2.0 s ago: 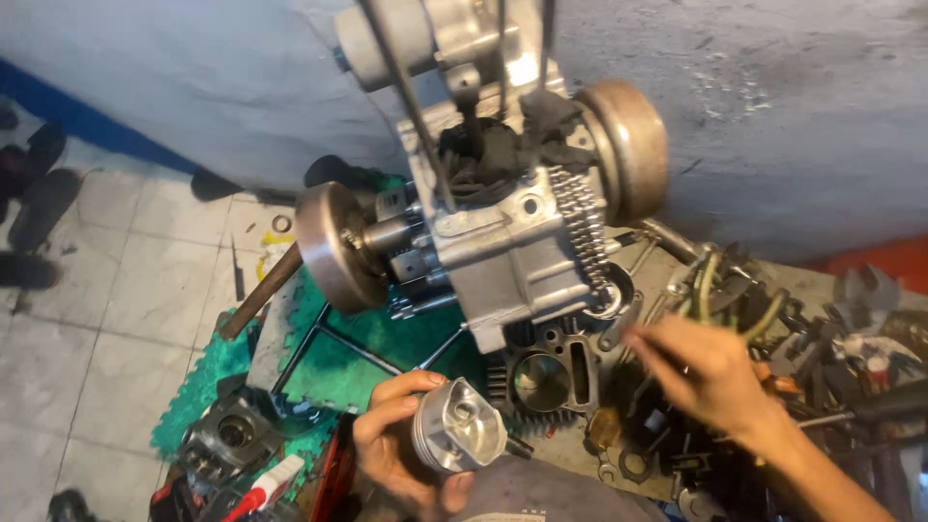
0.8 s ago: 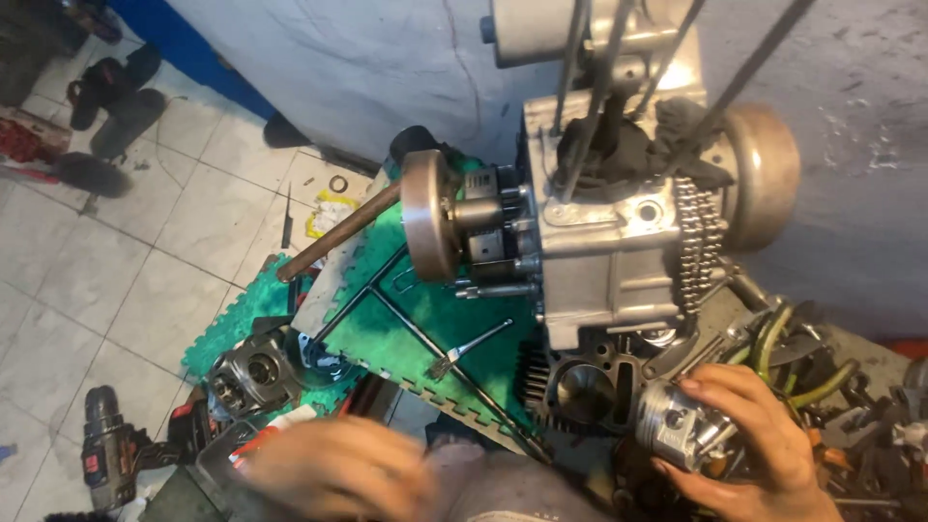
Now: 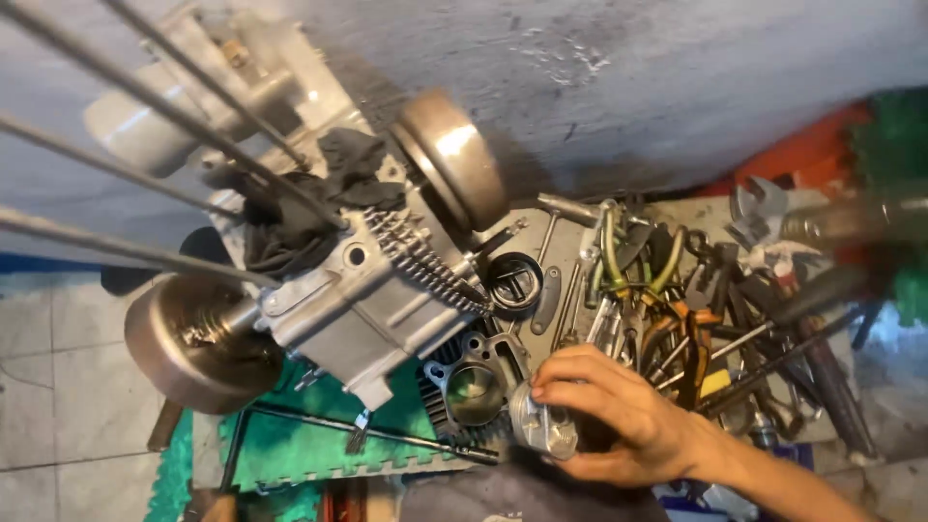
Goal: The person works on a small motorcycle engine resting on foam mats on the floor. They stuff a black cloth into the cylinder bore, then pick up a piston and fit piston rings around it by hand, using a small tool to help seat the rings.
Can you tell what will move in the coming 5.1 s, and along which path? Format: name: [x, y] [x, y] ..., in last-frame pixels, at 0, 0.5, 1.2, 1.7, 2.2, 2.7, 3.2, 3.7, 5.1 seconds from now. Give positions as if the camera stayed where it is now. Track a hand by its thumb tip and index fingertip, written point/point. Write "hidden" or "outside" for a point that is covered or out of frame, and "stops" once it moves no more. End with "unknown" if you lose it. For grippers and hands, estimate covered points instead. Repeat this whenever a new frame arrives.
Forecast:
silver metal piston: [544, 422] [547, 423] [495, 474] [454, 502] [560, 362] [549, 387] [547, 349] [585, 393] [551, 395]
black wiping cloth: [355, 171] [355, 171] [355, 171] [350, 131] [686, 317] [630, 327] [599, 336] [571, 329] [584, 397]
right hand: [557, 454]/[541, 391] [552, 460]/[548, 379] [576, 277]/[572, 253] [374, 106]/[375, 98] [701, 329]/[742, 272] [636, 349]/[653, 295] [736, 389]/[675, 372] [573, 427]/[587, 307] [664, 440]/[595, 351]

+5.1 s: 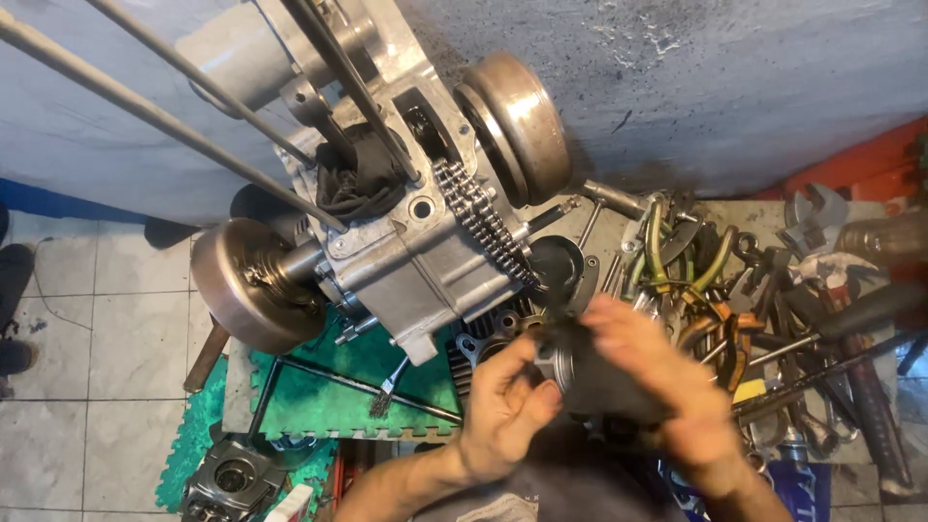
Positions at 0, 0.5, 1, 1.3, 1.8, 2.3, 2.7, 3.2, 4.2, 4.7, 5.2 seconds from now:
silver metal piston: [568, 368] [575, 393] [606, 398] [588, 403] [574, 377] [588, 393] [587, 376] [580, 361] [568, 360] [572, 350] [565, 386]
black wiping cloth: [602, 370] [585, 381] [697, 286] [588, 374] [589, 371] [592, 354] [668, 303] [616, 387] [651, 316] [652, 343] hidden
left hand: [554, 395]/[561, 358] [585, 403]/[591, 365] [565, 398]/[594, 374] [542, 378]/[580, 366] [581, 392]/[586, 355] [586, 419]/[577, 385] [566, 405]/[564, 396] [563, 395]/[581, 361] [561, 383]/[579, 337] [551, 368]/[583, 333] [518, 381]/[557, 368]
right hand: [681, 415]/[617, 326] [566, 414]/[586, 336] [720, 291]/[704, 274] [645, 433]/[588, 337] [579, 398]/[587, 320] [610, 364]/[596, 338] [677, 293]/[672, 277] [616, 421]/[589, 331] [582, 425]/[579, 355] [620, 473]/[582, 377] [609, 344]/[606, 335]

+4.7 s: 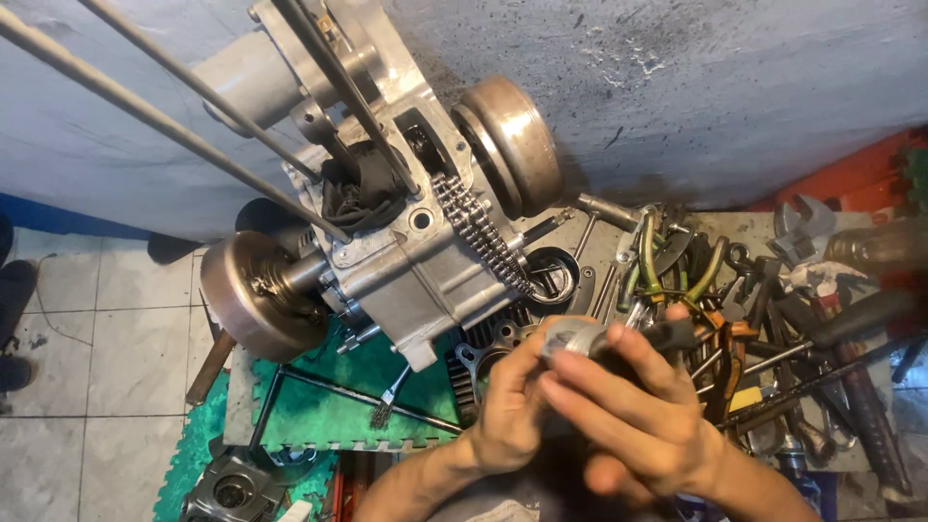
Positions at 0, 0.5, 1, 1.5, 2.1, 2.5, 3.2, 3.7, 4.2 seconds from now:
silver metal piston: [574, 352] [568, 390] [584, 374] [554, 370] [567, 398] [507, 419] [560, 418] [567, 391] [553, 412]
black wiping cloth: [652, 345] hidden hidden hidden [601, 324] stops
yellow utility knife: [744, 399] [744, 399] [744, 399] [744, 399] [744, 399] [744, 399] [744, 399] [762, 345] [780, 293]
left hand: [553, 371]/[585, 336] [521, 384]/[559, 372] [548, 395]/[580, 348] [517, 360]/[556, 311] [574, 426]/[568, 353] [507, 465]/[517, 371] [598, 472]/[547, 373] [612, 447]/[587, 343] [578, 418]/[582, 387]
right hand: [622, 472]/[583, 378] [610, 348]/[608, 339] [563, 426]/[613, 328] [672, 369]/[624, 329] [669, 462]/[668, 446] [695, 435]/[691, 417] [676, 455]/[652, 416] [662, 468]/[654, 440] [774, 355]/[766, 332]

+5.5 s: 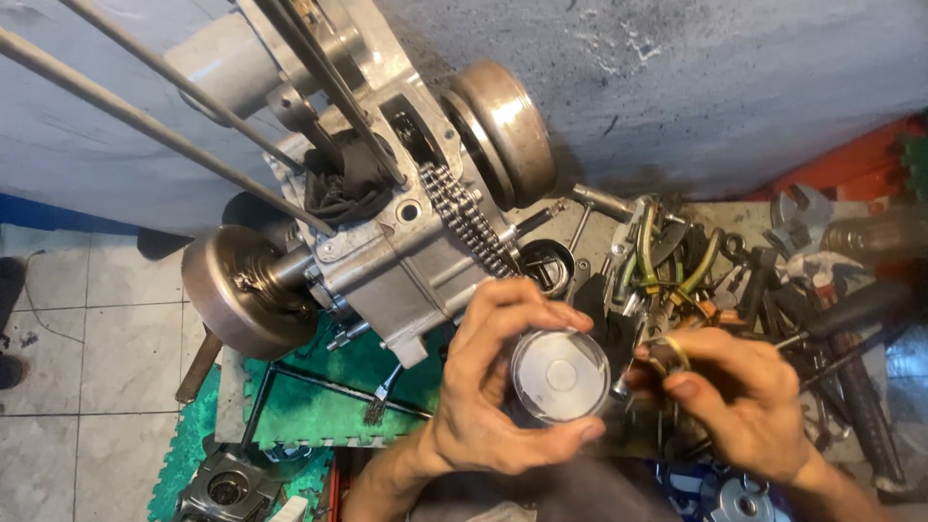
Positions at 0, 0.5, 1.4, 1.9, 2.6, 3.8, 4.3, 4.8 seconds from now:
silver metal piston: [558, 376] [581, 366] [481, 378] [482, 399] [481, 405] [627, 290] [621, 290] [619, 296]
yellow utility knife: [667, 355] [670, 365] [619, 343] [621, 349] [623, 356] [887, 250] [847, 212] [855, 217]
left hand: [593, 425]/[554, 310] [606, 424]/[564, 310] [552, 390]/[496, 310] [544, 396]/[501, 335] [530, 394]/[507, 357] [667, 309]/[644, 248] [659, 286]/[633, 234] [652, 290]/[634, 244]
right hand: [669, 373]/[658, 342] [624, 408]/[635, 315] [593, 383]/[575, 325] [592, 388]/[568, 320] [591, 390]/[575, 328] [699, 308]/[707, 274] [690, 294]/[701, 245] [686, 296]/[700, 247]

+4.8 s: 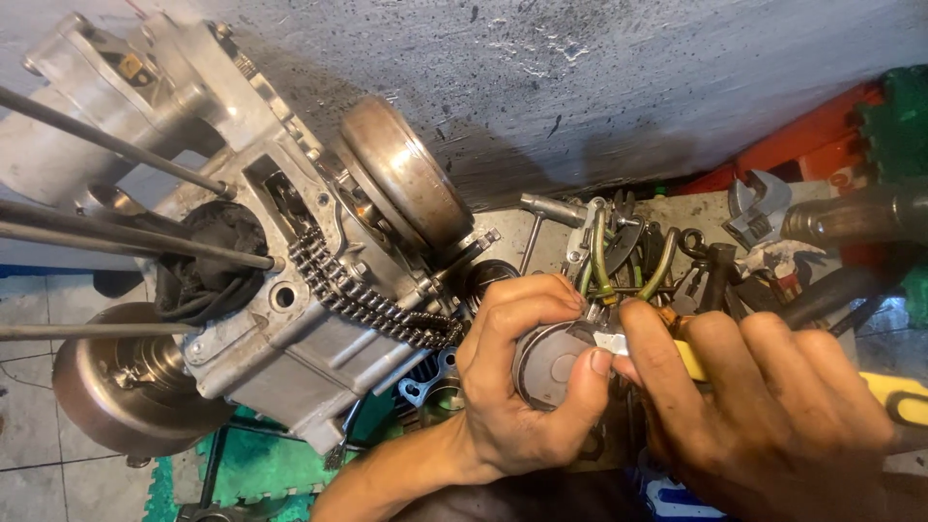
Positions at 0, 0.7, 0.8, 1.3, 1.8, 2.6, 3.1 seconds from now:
silver metal piston: [557, 364] [542, 373] [541, 378] [540, 388] [548, 393] [593, 401] [569, 350]
yellow utility knife: [768, 374] [750, 361] [748, 362] [751, 377] [713, 378] [824, 353] [654, 330]
left hand: [593, 350]/[566, 305] [576, 363]/[568, 333] [575, 366]/[564, 330] [580, 377]/[559, 339] [599, 408]/[586, 356] [624, 447]/[593, 330] [631, 376]/[553, 283]
right hand: [632, 351]/[642, 297] [623, 353]/[613, 303] [622, 356]/[613, 304] [623, 391]/[624, 312] [672, 381]/[650, 326] [689, 398]/[649, 332] [655, 347]/[654, 315]

